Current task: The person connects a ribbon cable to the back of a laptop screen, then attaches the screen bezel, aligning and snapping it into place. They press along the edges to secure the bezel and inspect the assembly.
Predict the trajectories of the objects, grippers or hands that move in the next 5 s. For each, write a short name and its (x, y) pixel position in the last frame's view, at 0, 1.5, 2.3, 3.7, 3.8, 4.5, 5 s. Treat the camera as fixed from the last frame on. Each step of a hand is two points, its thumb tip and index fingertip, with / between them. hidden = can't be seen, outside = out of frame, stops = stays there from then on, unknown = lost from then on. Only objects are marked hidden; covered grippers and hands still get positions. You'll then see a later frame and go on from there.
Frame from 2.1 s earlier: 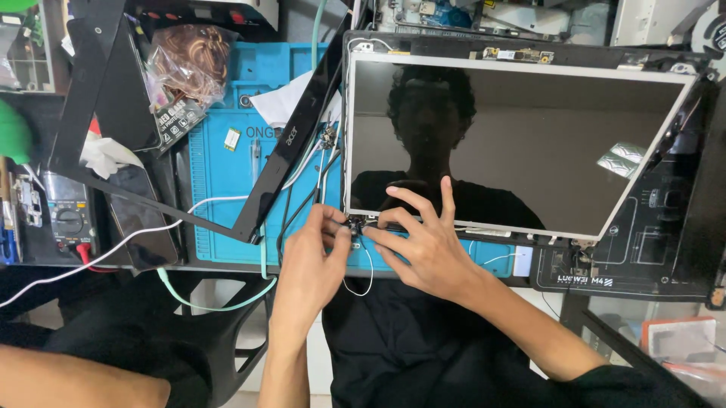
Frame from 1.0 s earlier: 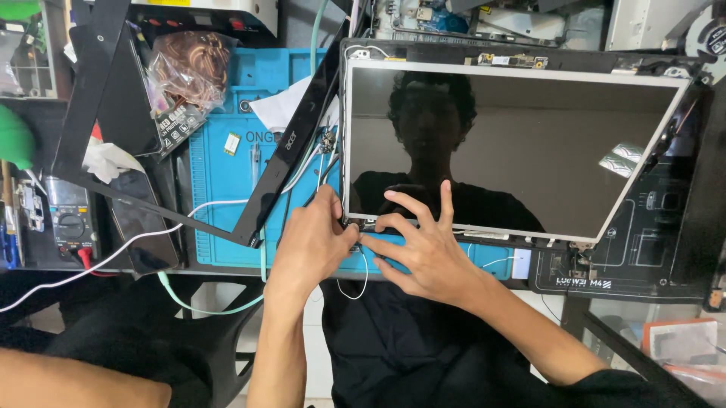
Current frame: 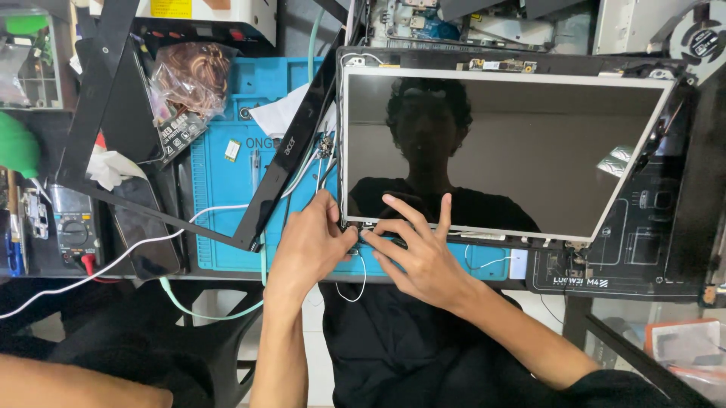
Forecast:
left hand: (355, 225)/(333, 222) (361, 238)/(336, 223) (362, 250)/(340, 221) (357, 254)/(339, 216) (357, 253)/(340, 216) (358, 233)/(337, 212) (369, 228)/(343, 213)
right hand: (378, 254)/(366, 238) (374, 251)/(371, 243) (374, 257)/(360, 238) (366, 244)/(365, 235) (367, 244)/(367, 235) (403, 247)/(389, 229) (496, 243)/(494, 204)

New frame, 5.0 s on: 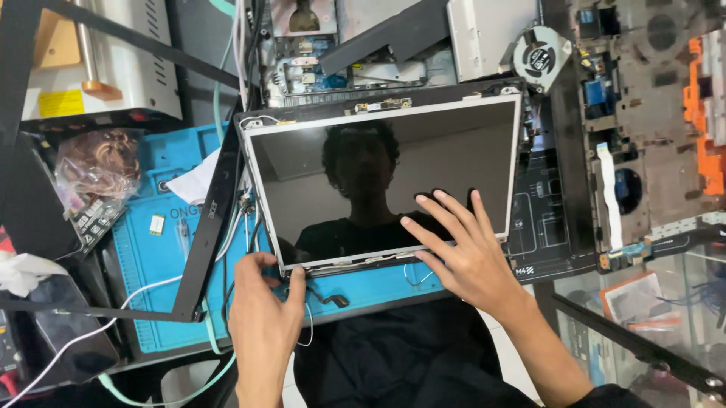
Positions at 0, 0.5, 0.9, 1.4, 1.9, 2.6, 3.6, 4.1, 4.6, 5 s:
black Acer screen bezel: (212, 212) (212, 212) (212, 212) (212, 212) (186, 215) (227, 227) (387, 246) (389, 241) (391, 241) (396, 243)
left hand: (298, 270)/(270, 261) (289, 258)/(269, 255) (275, 245)/(260, 242) (229, 265)/(178, 245) (195, 269)/(161, 263) (215, 285)/(177, 271) (347, 270)/(346, 239) (284, 239)/(278, 222) (257, 230)/(242, 213) (260, 231)/(246, 217)
right hand: (417, 255)/(404, 221) (430, 234)/(409, 212) (415, 236)/(403, 212) (413, 236)/(401, 210) (413, 238)/(406, 211) (414, 238)/(408, 209) (506, 182)/(500, 162) (504, 177)/(501, 160) (511, 172)/(500, 155) (525, 171)/(509, 162)

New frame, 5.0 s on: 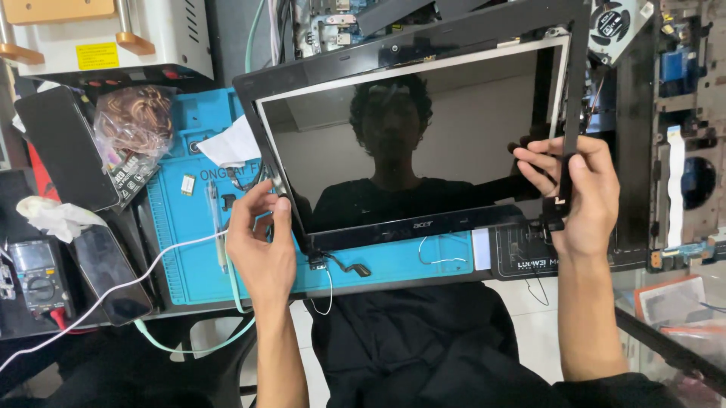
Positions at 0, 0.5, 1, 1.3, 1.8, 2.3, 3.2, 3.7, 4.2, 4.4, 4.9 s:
left hand: (283, 202)/(269, 186) (296, 195)/(273, 182) (293, 194)/(270, 183) (292, 193)/(269, 183) (294, 193)/(269, 183) (295, 193)/(268, 180) (283, 192)/(270, 185) stops
right hand: (579, 155)/(561, 143) (573, 159)/(554, 146) (560, 164)/(575, 139) (551, 171)/(568, 141) (547, 173)/(570, 141) (559, 171)/(545, 147) (548, 171)/(540, 148) (541, 178)/(538, 153) (536, 177)/(530, 167) (535, 175)/(530, 170) (542, 172)/(535, 168)

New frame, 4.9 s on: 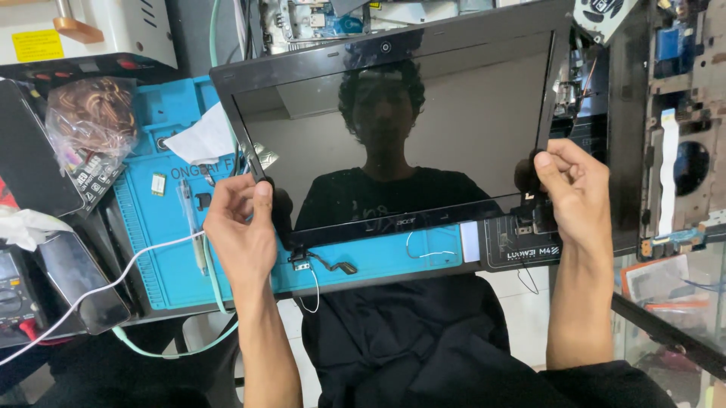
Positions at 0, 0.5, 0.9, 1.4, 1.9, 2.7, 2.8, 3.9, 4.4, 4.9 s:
black Acer screen bezel: (406, 222) (406, 223) (406, 223) (406, 222) (406, 221) (405, 223) (406, 223) (419, 222) (420, 219) (425, 218)
left hand: (265, 184)/(259, 181) (253, 169)/(251, 165) (218, 82)/(227, 91) (215, 73)/(225, 90) (215, 56)/(224, 77) (243, 72)/(235, 73) (248, 71)/(240, 73) (450, 29)/(422, 36) (509, 14)/(470, 22) outside
right hand: (539, 156)/(532, 151) (541, 150)/(535, 152) (540, 152)/(536, 152) (540, 154)/(535, 152) (537, 152)/(531, 151) (534, 153)/(528, 151) (534, 153)/(529, 150) (531, 157)/(525, 160) (524, 156)/(519, 161) (524, 159)/(520, 160)

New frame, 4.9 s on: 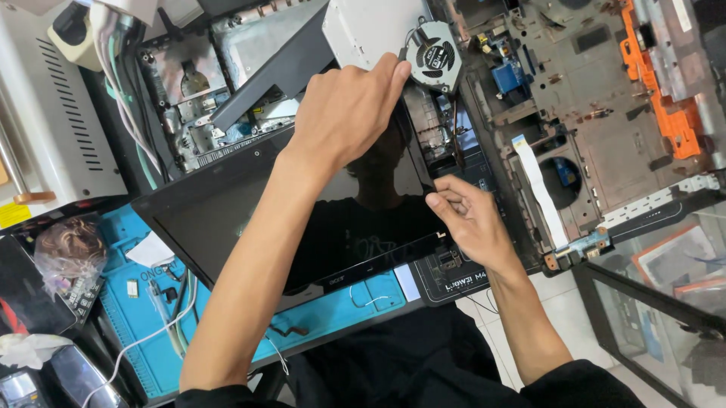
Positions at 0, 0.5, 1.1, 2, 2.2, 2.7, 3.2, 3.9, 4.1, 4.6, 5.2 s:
laptop screen panel in black lid: (304, 211) (306, 210) (298, 213) (294, 215) (297, 217) (299, 223) (294, 235) (292, 240) (292, 242) (297, 236) (302, 237)
black Acer screen bezel: (337, 279) (337, 278) (332, 280) (334, 287) (335, 292) (318, 307) (315, 319) (310, 318) (310, 318) (318, 317) (327, 315)
left hand: (405, 69)/(381, 82) (422, 85)/(400, 86) (436, 169)/(414, 161) (430, 151)/(401, 151) (434, 146)/(409, 147) (396, 294)/(406, 253) (406, 311)/(411, 286) stops
right hand: (429, 199)/(430, 199) (429, 199)/(425, 199) (427, 199)/(426, 203) (446, 234)/(461, 251) (449, 234)/(464, 252) (456, 236)/(457, 256) (468, 257)/(467, 284) (472, 262)/(485, 307) (473, 261)/(490, 307) (481, 235)/(485, 270) (470, 227)/(472, 255)

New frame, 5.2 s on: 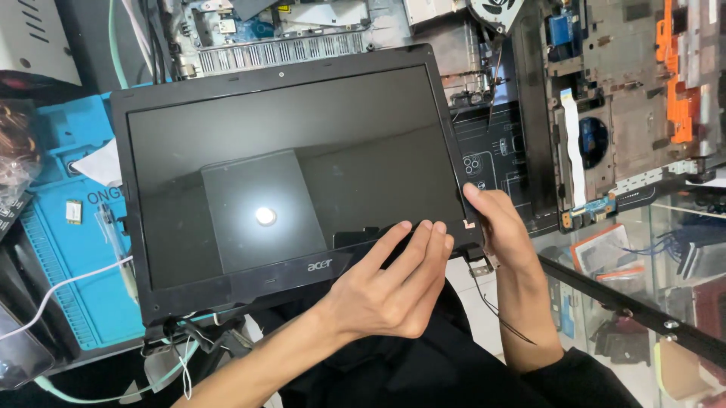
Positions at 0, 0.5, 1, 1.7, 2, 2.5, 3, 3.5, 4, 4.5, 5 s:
laptop screen panel in black lid: (298, 173) (299, 177) (296, 175) (296, 179) (301, 179) (300, 179) (286, 180) (310, 173) (316, 171) (307, 177) (300, 175)
black Acer screen bezel: (319, 265) (319, 266) (318, 264) (314, 268) (310, 273) (301, 280) (295, 278) (316, 268) (316, 269) (306, 274) (302, 276)
left hand: (432, 266)/(438, 236) (424, 270)/(429, 240) (421, 266)/(427, 240) (413, 276)/(419, 256) (404, 285)/(410, 270) (370, 282)/(382, 282) (366, 285)/(381, 278) (337, 279)/(349, 275) (326, 282)/(343, 276) (326, 274)/(333, 270) (325, 275)/(336, 267)
right hand: (475, 189)/(471, 218) (456, 169)/(437, 178) (450, 139)/(450, 161) (444, 122)/(435, 143) (453, 120)/(446, 142) (461, 111)/(448, 131) (458, 225)/(446, 231) (483, 266)/(468, 241) (485, 236)/(469, 224) (492, 260)/(482, 219) (410, 273)/(394, 242)

